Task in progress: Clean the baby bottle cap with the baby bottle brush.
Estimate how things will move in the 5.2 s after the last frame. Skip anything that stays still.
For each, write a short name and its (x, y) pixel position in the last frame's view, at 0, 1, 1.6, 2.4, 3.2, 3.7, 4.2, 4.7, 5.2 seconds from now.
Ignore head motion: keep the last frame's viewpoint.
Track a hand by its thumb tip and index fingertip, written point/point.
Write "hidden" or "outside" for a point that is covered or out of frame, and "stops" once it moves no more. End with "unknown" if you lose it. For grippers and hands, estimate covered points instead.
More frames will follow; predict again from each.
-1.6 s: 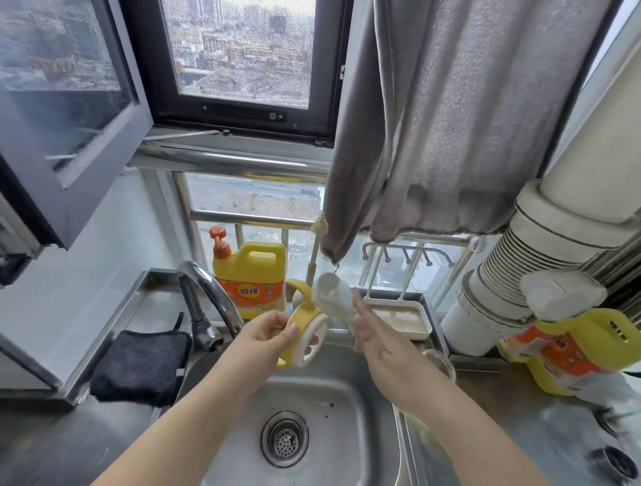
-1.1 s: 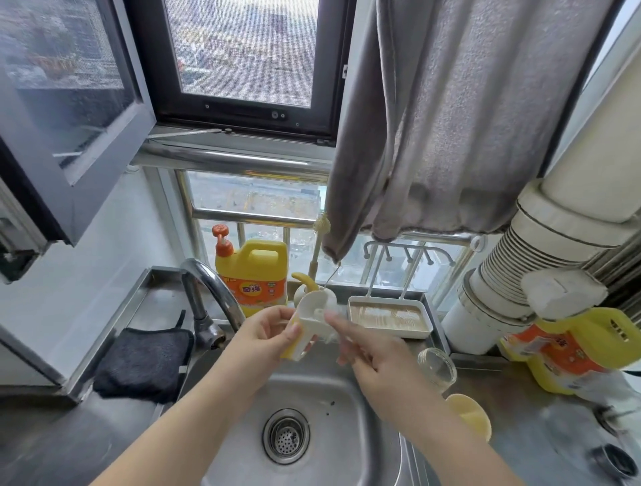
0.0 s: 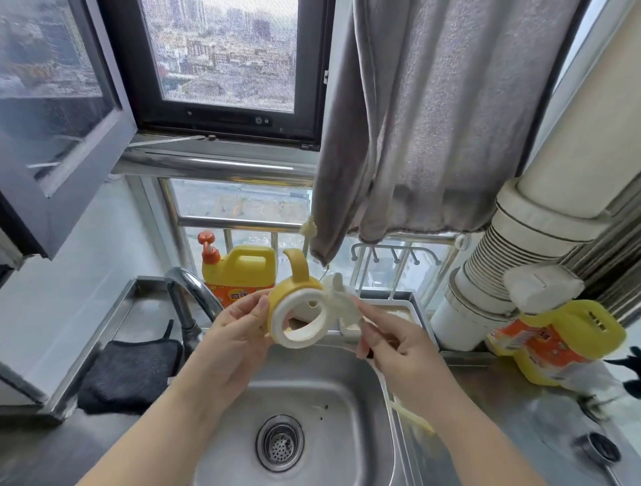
yellow and white bottle cap ring with handles: (297, 312) (293, 309) (292, 316) (305, 317) (289, 307) (287, 307) (296, 285) (301, 326) (279, 305)
long white bottle brush: (338, 301) (338, 306) (329, 300) (326, 280) (313, 289) (302, 302) (337, 314) (318, 292) (310, 319)
left hand: (277, 306)/(294, 296) (273, 284)/(292, 292) (283, 288)/(294, 291) (294, 294)/(302, 293) (288, 289)/(293, 296) (293, 299)/(299, 299) (282, 272)/(286, 275) (298, 295)/(306, 295) (266, 276)/(274, 279)
right hand: (360, 324)/(346, 295) (357, 336)/(344, 308) (359, 322)/(327, 295) (347, 308)/(334, 271) (339, 313)/(316, 278) (332, 328)/(301, 291) (353, 332)/(332, 307) (337, 331)/(310, 289) (342, 366)/(311, 317)

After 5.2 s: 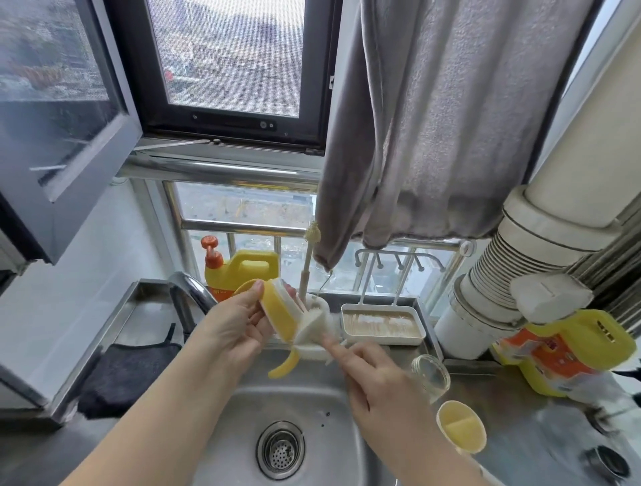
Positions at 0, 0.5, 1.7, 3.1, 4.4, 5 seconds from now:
yellow and white bottle cap ring with handles: (282, 313) (296, 323) (308, 304) (312, 307) (324, 308) (324, 308)
long white bottle brush: (314, 328) (329, 309) (303, 326) (303, 340) (312, 348) (305, 349)
left hand: (269, 282)/(277, 287) (274, 292)/(299, 301) (279, 280)/(294, 288) (310, 293)/(319, 298) (366, 318)/(347, 299) (346, 316)/(332, 313)
right hand: (346, 376)/(314, 326) (359, 337)/(330, 301) (313, 344)/(301, 331) (315, 349)/(297, 329) (325, 353)/(306, 353) (318, 360)/(296, 351)

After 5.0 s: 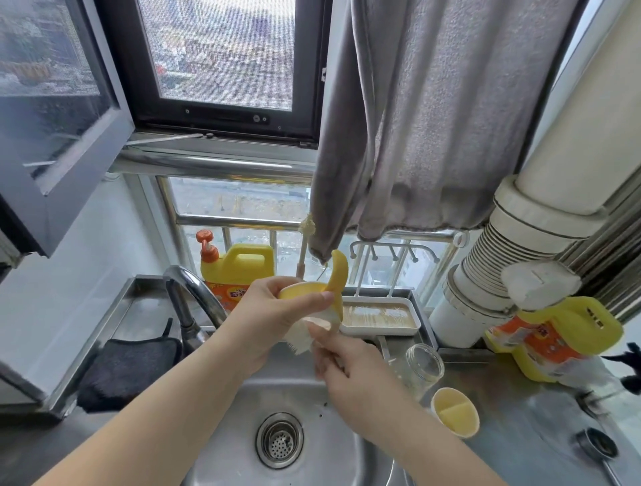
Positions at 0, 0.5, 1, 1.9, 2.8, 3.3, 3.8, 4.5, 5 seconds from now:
yellow and white bottle cap ring with handles: (317, 297) (308, 297) (318, 292) (325, 300) (310, 290) (324, 277) (323, 292) (313, 283) (315, 273)
long white bottle brush: (299, 337) (295, 337) (306, 319) (316, 318) (297, 311) (311, 298) (308, 319) (309, 305) (311, 292)
left hand: (339, 303)/(326, 301) (326, 302)/(324, 296) (318, 270)/(312, 244) (311, 273)/(322, 286) (292, 267)/(295, 272) (293, 269)/(281, 264) (343, 275)/(329, 293) (311, 265)/(324, 283) (293, 252)/(335, 277)
right hand: (312, 347)/(291, 339) (310, 348)/(290, 339) (321, 335)/(303, 319) (328, 333)/(315, 313) (309, 327)/(296, 305) (325, 310)/(310, 297) (319, 332)/(305, 314) (315, 323)/(305, 309) (321, 309)/(314, 300)

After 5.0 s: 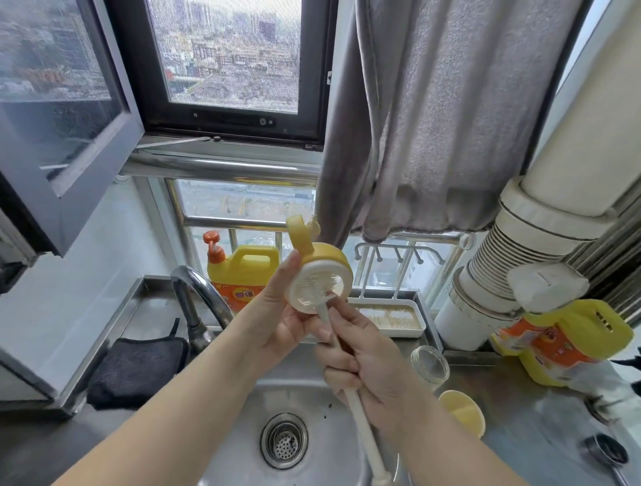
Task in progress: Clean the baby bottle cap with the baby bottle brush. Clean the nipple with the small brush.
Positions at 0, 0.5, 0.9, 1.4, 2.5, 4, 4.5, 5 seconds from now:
yellow and white bottle cap ring with handles: (319, 274) (328, 294) (334, 291) (313, 301) (442, 480) outside stops
long white bottle brush: (316, 293) (314, 320) (320, 306) (316, 337) (528, 455) (517, 444) (505, 407) (424, 342)
translucent yellow nipple: (464, 417) (464, 417) (464, 417) (464, 417) (464, 417) (475, 414) (474, 392) (398, 334)
left hand: (298, 253)/(339, 278) (346, 260)/(326, 271) (330, 268)/(344, 293) (328, 289)/(294, 287) (444, 453)/(448, 471) (463, 414)/(456, 419) (468, 391)/(473, 398) (392, 325)/(405, 329)
right hand: (326, 309)/(319, 300) (327, 330)/(317, 309) (331, 323)/(319, 308) (333, 350)/(312, 337) outside/(531, 459) (526, 469)/(524, 442) (516, 443)/(510, 403) (433, 372)/(422, 337)

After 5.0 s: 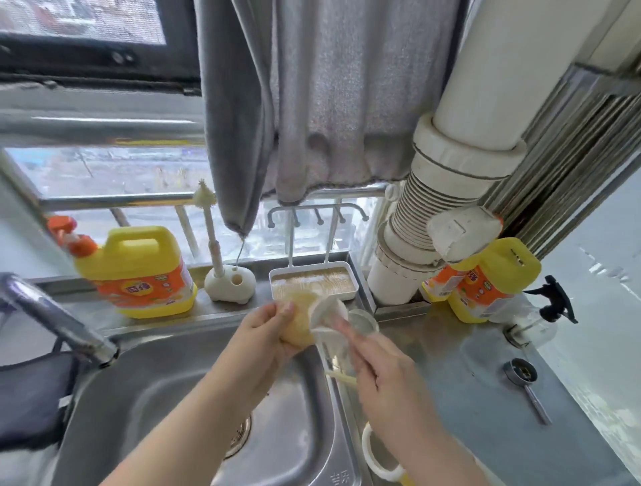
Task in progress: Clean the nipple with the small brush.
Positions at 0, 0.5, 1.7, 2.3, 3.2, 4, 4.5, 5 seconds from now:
long white bottle brush: (329, 320) (249, 317) (204, 293) (238, 276) (221, 270) (220, 323) (247, 298) (233, 330)
translucent yellow nipple: (297, 317) (215, 304) (180, 328) (189, 315) (179, 290) (188, 308) (201, 310) (209, 305)
left hand: (296, 304)/(314, 304) (223, 298)/(228, 291) (216, 319)/(200, 317) (212, 322)/(198, 319) (175, 290)/(201, 267) (205, 304)/(210, 295) (222, 305)/(213, 296) (219, 295)/(221, 294)
right hand: (343, 350)/(323, 317) (276, 349)/(238, 317) (231, 332)/(189, 287) (261, 307)/(226, 268) (241, 319)/(209, 270) (244, 374)/(201, 331) (271, 341)/(233, 312) (264, 375)/(222, 326)

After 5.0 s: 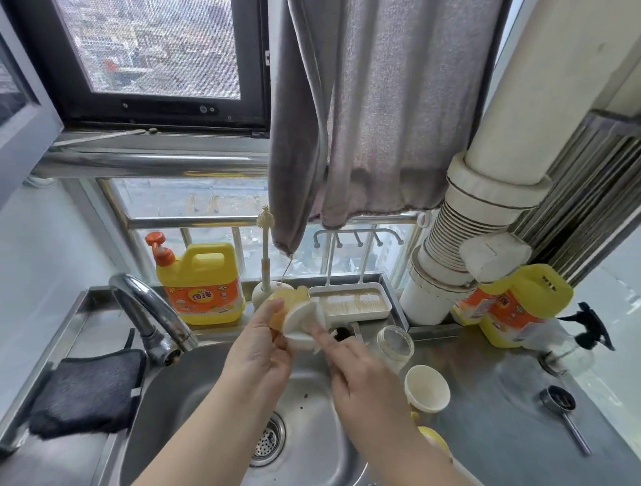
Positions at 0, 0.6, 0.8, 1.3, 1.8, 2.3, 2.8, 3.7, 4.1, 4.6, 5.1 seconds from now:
long white bottle brush: (304, 325) (317, 308) (340, 310) (390, 326) (453, 342) (425, 351) stops
translucent yellow nipple: (286, 304) (294, 315) (306, 320) (337, 350) (388, 364) (370, 368) (373, 374) (244, 354) (223, 370) (77, 350) (135, 234)
small thin wire brush: (285, 269) (285, 269) (285, 269) (285, 269) (285, 269) (285, 269) (285, 269) (285, 269) (281, 267) (213, 298) (184, 272)
left hand: (291, 298)/(291, 298) (311, 320)/(313, 317) (310, 317)/(315, 319) (338, 347)/(338, 351) (391, 363)/(392, 366) (371, 365)/(373, 367) (375, 371)/(374, 373) (243, 352)/(246, 346) (220, 368)/(226, 363) (82, 345)/(73, 339) (130, 221)/(139, 227)
right hand: (328, 364)/(301, 318) (335, 351)/(323, 305) (353, 347)/(337, 308) (404, 357)/(397, 321) (466, 373)/(463, 369) (436, 371)/(436, 370) (449, 373)/(446, 364) (289, 275)/(294, 266) (285, 255)/(283, 262) (204, 281)/(190, 286) (187, 273)/(182, 277)

